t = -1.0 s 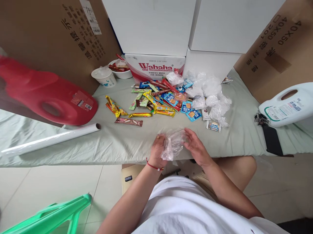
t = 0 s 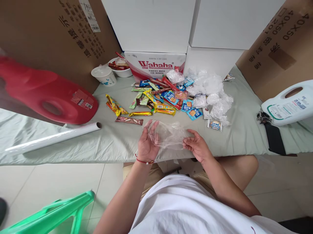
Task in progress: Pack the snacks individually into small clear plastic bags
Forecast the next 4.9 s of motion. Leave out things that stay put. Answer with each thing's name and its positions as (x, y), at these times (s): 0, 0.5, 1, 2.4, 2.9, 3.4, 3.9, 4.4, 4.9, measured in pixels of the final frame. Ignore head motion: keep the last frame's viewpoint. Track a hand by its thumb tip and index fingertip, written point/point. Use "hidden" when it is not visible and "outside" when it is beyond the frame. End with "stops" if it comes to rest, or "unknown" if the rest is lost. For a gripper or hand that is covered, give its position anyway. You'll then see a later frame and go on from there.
clear plastic wrap sheet: (170, 136) (170, 133) (157, 148) (164, 120) (174, 141) (168, 143) (169, 143) (171, 139) (173, 138)
left hand: (148, 125)/(152, 122) (140, 126)/(142, 122) (131, 125)/(132, 116) (145, 123)/(148, 123) (151, 154)/(160, 148) (165, 133)/(155, 125) (161, 131)/(162, 134) (146, 125)/(153, 129) (155, 126)/(157, 129)
right hand: (183, 140)/(187, 131) (190, 146)/(191, 147) (192, 139)/(189, 133) (188, 108)/(191, 108) (200, 144)/(195, 146) (170, 137)/(169, 133) (175, 128)/(175, 129) (197, 121)/(199, 124) (191, 117)/(191, 116)

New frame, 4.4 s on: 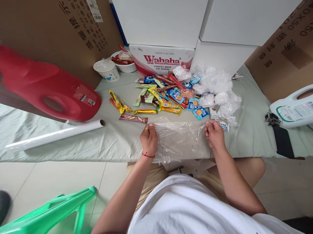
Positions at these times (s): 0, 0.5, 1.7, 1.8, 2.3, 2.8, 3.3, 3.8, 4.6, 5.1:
pink biscuit packet: (187, 93) (187, 93) (187, 93) (187, 93) (187, 93) (186, 92) (188, 96) (170, 135) (174, 137) (174, 137)
yellow snack bar: (156, 95) (156, 95) (156, 95) (156, 95) (156, 95) (156, 95) (156, 95) (156, 95) (156, 95) (163, 88)
left hand: (152, 124)/(158, 128) (161, 125)/(162, 128) (163, 134)/(163, 126) (160, 132)/(160, 124) (158, 137)/(157, 126) stops
right hand: (205, 121)/(207, 124) (200, 117)/(199, 116) (172, 116)/(165, 114) (172, 133)/(166, 129) (188, 133)/(185, 126) (187, 97)/(189, 91) (191, 99)/(193, 96) (176, 140)/(174, 133) (179, 98)/(179, 98) (165, 98)/(163, 99)

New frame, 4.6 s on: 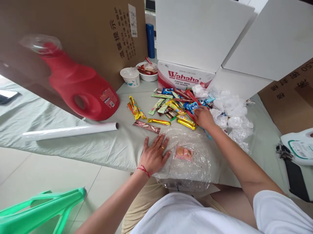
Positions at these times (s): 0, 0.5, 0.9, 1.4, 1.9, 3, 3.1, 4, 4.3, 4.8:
yellow snack bar: (175, 107) (180, 102) (177, 117) stops
right hand: (193, 114)/(193, 114) (180, 113)/(177, 113) (205, 104)/(202, 102) (202, 106)/(200, 105) (190, 111)/(188, 103) (195, 108)/(195, 105) (189, 112)/(185, 109) (225, 133)/(219, 128) (215, 127)/(210, 126) (191, 153)/(190, 150)

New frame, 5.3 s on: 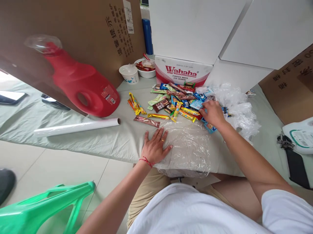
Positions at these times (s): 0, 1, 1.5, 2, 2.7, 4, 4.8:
pink biscuit packet: (205, 109) (211, 104) stops
pair of yellow snack bars: (189, 114) (180, 140) (181, 143) stops
yellow snack bar: (158, 116) (158, 116) (158, 116) (158, 116) (180, 139) stops
yellow snack bar: (176, 110) (176, 110) (174, 114) (157, 113) (180, 137) (179, 134) (179, 134)
left hand: (171, 145)/(168, 131) (170, 145)/(168, 131) (169, 145)/(168, 131) (170, 145)/(168, 131) (169, 145)/(168, 131) (165, 147)/(167, 130) (168, 131)/(171, 128)
right hand: (201, 109)/(202, 106) (185, 146)/(184, 141) (177, 111)/(175, 112) (160, 116)/(162, 112) (182, 145)/(184, 142) (187, 171)/(185, 154) (196, 170)/(189, 168)

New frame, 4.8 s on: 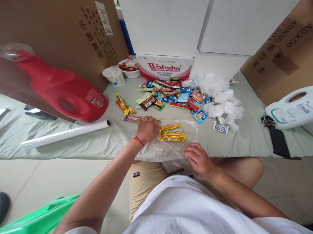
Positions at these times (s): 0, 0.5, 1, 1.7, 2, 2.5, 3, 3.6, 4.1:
clear plastic wrap sheet: (171, 139) (172, 135) (173, 135) (173, 131) (169, 133) (176, 134) (180, 138) (178, 138) (165, 133)
pair of yellow snack bars: (172, 136) (172, 136) (172, 137) (173, 137) (170, 136) (167, 133) (176, 140) (177, 139) (165, 131)
yellow snack bar: (171, 131) (171, 131) (171, 132) (173, 133) (169, 133) (167, 131) (176, 135) (177, 135) (165, 129)
yellow snack bar: (170, 127) (170, 127) (170, 129) (172, 129) (166, 129) (167, 129) (176, 132) (176, 131) (165, 128)
left hand: (158, 126)/(162, 123) (140, 135)/(145, 124) (160, 145)/(167, 135) (161, 128)/(151, 119) (156, 128)/(156, 130) (160, 131)/(163, 130) (170, 132)/(168, 126) (172, 133)/(172, 133) (166, 144)/(164, 129)
right hand: (187, 156)/(180, 156) (180, 140)/(180, 120) (178, 129)/(173, 124) (168, 117)/(167, 119) (170, 129)/(166, 129) (168, 139)/(162, 138) (192, 122)/(191, 120) (185, 136)/(185, 139) (170, 133)/(168, 132)

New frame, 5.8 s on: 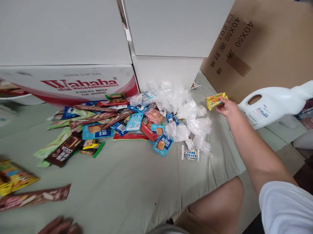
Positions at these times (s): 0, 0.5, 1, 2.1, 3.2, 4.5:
clear plastic wrap sheet: (216, 101) (197, 85) stops
pair of yellow snack bars: (216, 102) (197, 85) stops
yellow snack bar: (216, 99) (197, 84) stops
yellow snack bar: (216, 97) (196, 82) stops
small crumpled clear plastic piece: hidden hidden hidden (111, 221) outside outside
right hand: (218, 97)/(219, 99) (200, 76)/(198, 82) (197, 90)/(197, 90) (124, 227)/(136, 215) (142, 203)/(140, 203) (238, 146)/(250, 143)

